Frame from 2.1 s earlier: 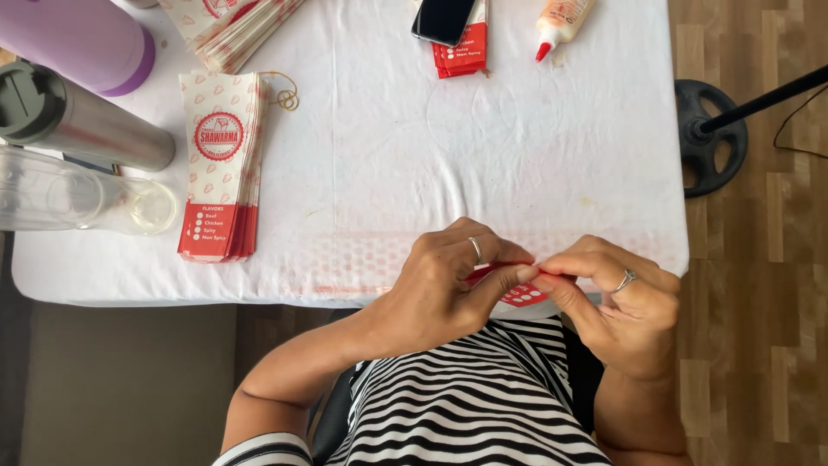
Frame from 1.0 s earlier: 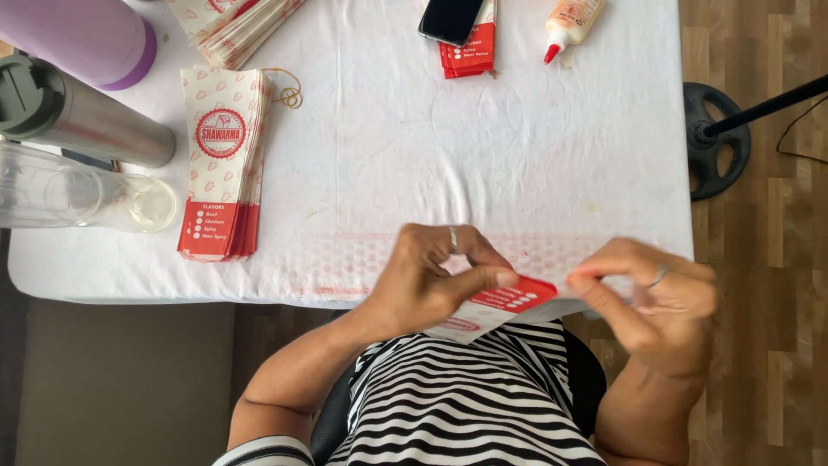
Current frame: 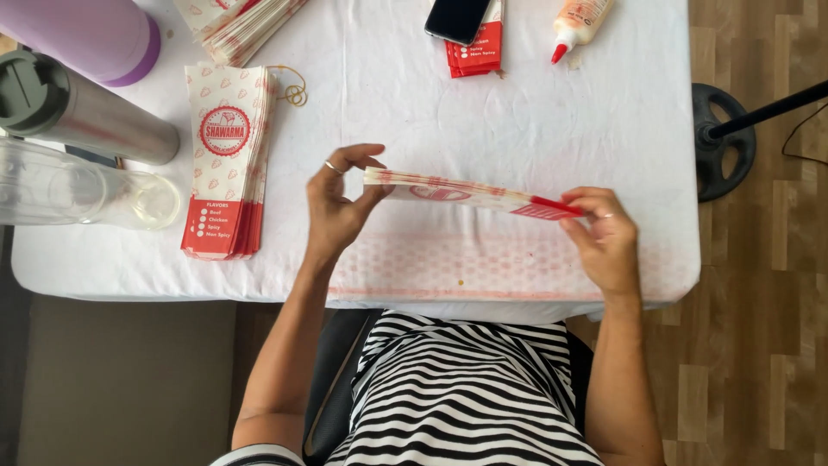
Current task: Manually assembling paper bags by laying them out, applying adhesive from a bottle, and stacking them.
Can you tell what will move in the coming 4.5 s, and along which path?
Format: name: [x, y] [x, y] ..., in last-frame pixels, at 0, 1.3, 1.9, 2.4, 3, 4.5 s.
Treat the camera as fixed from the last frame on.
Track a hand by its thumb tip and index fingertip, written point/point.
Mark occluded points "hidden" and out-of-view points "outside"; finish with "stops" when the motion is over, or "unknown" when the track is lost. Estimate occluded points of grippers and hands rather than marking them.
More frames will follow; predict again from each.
bunch of red and white paper bags: [468, 194] hidden outside [490, 23] [490, 23] hidden
black smartphone: [457, 17] outside outside [464, 10] [464, 10] hidden
red and white shawarma paper bag: [221, 159] [221, 159] [221, 159] [221, 159] [227, 156] [520, 193]
left hand: [397, 182]/[381, 148] outside [479, 5]/outside [280, 92]/[283, 91] [247, 202]/[224, 177] [488, 278]/[492, 272]

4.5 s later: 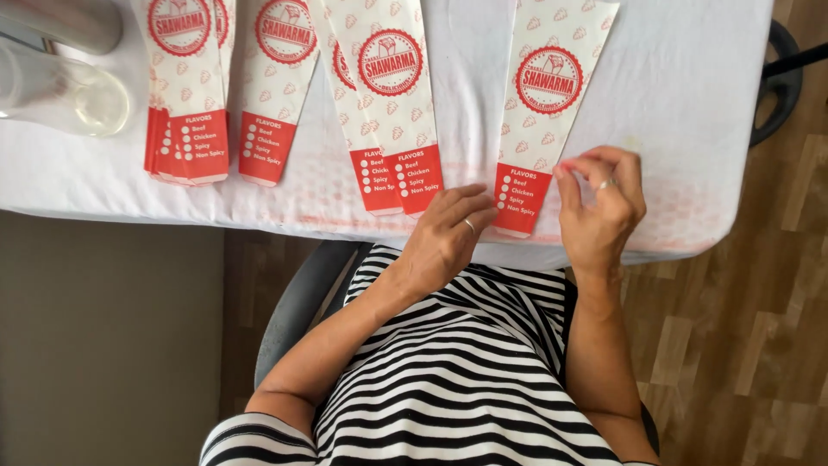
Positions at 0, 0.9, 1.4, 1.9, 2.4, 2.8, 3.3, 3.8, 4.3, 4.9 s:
red and white shawarma paper bag: [542, 116] [545, 117] [544, 119] [541, 115] [656, 122] [711, 129] [724, 134] stops
red and white shawarma paper bag: [397, 101] [397, 101] [397, 101] [397, 101] [397, 96] [498, 106] [565, 112] [565, 125] [564, 126] [577, 123]
left hand: [492, 218]/[498, 212] [519, 220]/[512, 217] [509, 216]/[511, 208] [516, 221]/[527, 198] [450, 173]/[450, 137] [532, 196]/[530, 153] [541, 232]/[549, 215] [541, 240]/[541, 231] [544, 228]/[541, 222] [551, 228]/[569, 189]
right hand: [554, 166]/[567, 159] [526, 222]/[536, 224] [536, 219]/[538, 218] [546, 196]/[564, 184] [670, 201]/[677, 194] [720, 208]/[727, 203] [561, 222]/[572, 208] [555, 237]/[558, 230] [559, 225]/[569, 222] [668, 223]/[679, 211]

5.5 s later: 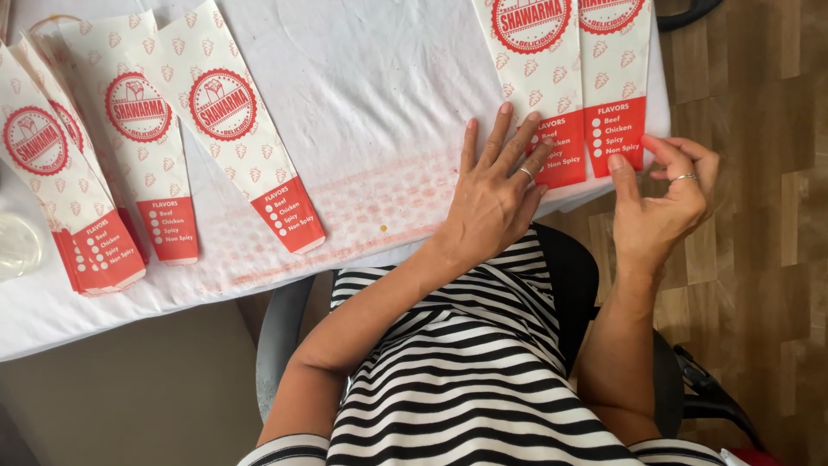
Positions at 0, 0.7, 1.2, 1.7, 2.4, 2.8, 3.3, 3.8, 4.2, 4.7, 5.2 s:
red and white shawarma paper bag: [245, 140] [244, 139] [384, 111] [396, 115] [392, 117] [395, 111] [461, 88] [476, 81] stops
red and white shawarma paper bag: [150, 148] [150, 148] [150, 148] [150, 148] [150, 148] [150, 148] [150, 148] [150, 148] [150, 148] [258, 141] [364, 125]
left hand: [544, 183]/[550, 141] [319, 184]/[305, 150] [398, 174]/[361, 140] [415, 244]/[410, 234] [411, 225]/[404, 226] [402, 223]/[407, 195] [469, 200]/[479, 166] [480, 195]/[495, 163] [247, 163]/[207, 139] [297, 177]/[232, 156] [369, 219]/[364, 199]
right hand: [615, 153]/[644, 138] [650, 159]/[664, 147] [441, 212]/[442, 197] [421, 239]/[423, 224] [421, 220]/[430, 222] [442, 213]/[432, 212] [557, 186]/[565, 161] [558, 184]/[564, 164] [571, 185]/[581, 170] [515, 187]/[523, 172] [397, 243]/[395, 224]

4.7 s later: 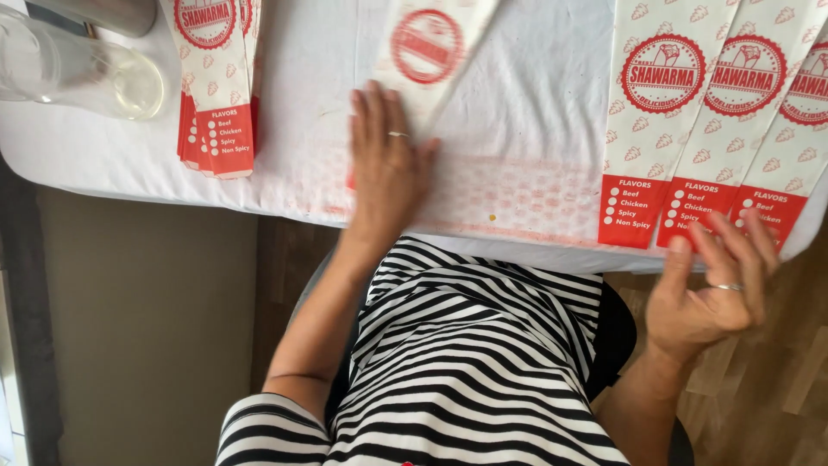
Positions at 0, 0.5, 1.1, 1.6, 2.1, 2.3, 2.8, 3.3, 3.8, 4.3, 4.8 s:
red and white shawarma paper bag: [411, 91] [543, 116] [542, 117] [546, 117] [564, 114] [581, 114] [592, 116] [579, 123] stops
red and white shawarma paper bag: hidden hidden hidden hidden hidden hidden hidden [208, 64] [326, 73] [492, 92] [490, 93]
red and white shawarma paper bag: hidden hidden hidden hidden hidden hidden hidden hidden [290, 75] [381, 96] [381, 96]
left hand: [434, 139]/[390, 94] [502, 207]/[511, 186] [516, 233]/[512, 228] [507, 223]/[518, 208] [552, 223]/[570, 201] [571, 225]/[589, 201] [541, 201]/[547, 170] [230, 142]/[213, 103] [335, 181]/[338, 117] [496, 195]/[482, 158] [472, 218]/[474, 199]
right hand: [681, 235]/[690, 223] [522, 241]/[533, 221] [528, 234]/[535, 231] [543, 227]/[541, 230] [614, 246]/[634, 221] [611, 244]/[631, 219] [609, 245]/[627, 225] [600, 241]/[624, 228] [614, 240]/[638, 228] [509, 225]/[518, 208] [483, 219]/[484, 197]

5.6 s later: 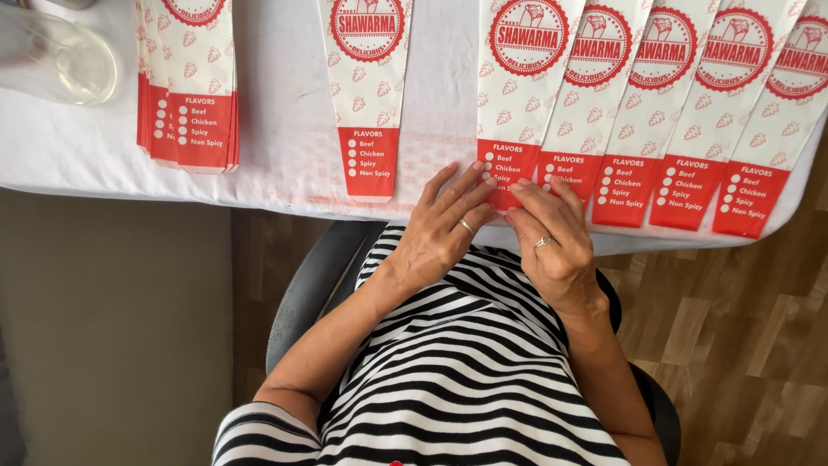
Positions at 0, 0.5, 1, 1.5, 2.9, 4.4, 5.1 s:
red and white shawarma paper bag: [367, 73] [367, 73] [367, 73] [367, 73] [452, 86] stops
left hand: [497, 214]/[492, 207] [499, 218]/[494, 209] [502, 209]/[493, 205] [486, 199]/[495, 191] [451, 222]/[449, 201] [403, 185]/[424, 181] [196, 100]/[198, 101]
right hand: [506, 215]/[511, 211] [509, 219]/[522, 211] [512, 206]/[523, 207] [526, 200]/[526, 197] [488, 215]/[471, 198] [462, 200]/[462, 202] [460, 204]/[460, 202]

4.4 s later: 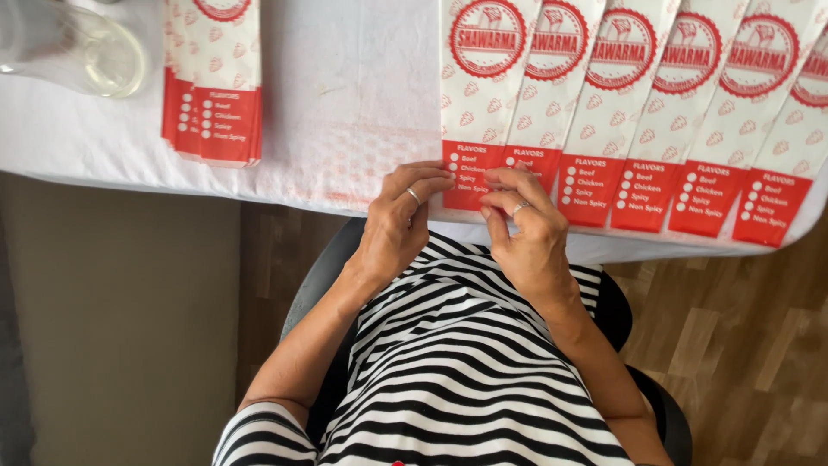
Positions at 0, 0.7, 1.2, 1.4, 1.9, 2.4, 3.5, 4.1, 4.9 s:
red and white shawarma paper bag: hidden [213, 33] [403, 72] [406, 73] [399, 69] [401, 77] [459, 29] [435, 70] [427, 85]
red and white shawarma paper bag: hidden [248, 32] [350, 62] [348, 64] [342, 61] [323, 63] [318, 57] [343, 64] [338, 68]
left hand: [427, 185]/[448, 181] [226, 97]/[227, 98] [396, 145]/[395, 123] [417, 148]/[402, 126] [368, 113]/[311, 85] [357, 123]/[311, 121] [302, 80]/[307, 76] [337, 97]/[307, 66] [397, 208]/[396, 196]
right hand: [484, 201]/[485, 203] [482, 205]/[482, 203] [482, 206]/[481, 199] [481, 207]/[480, 198] [492, 205]/[467, 198] [386, 123]/[409, 95] [443, 89]/[461, 49] [419, 130]/[424, 95] [426, 154]/[428, 145]

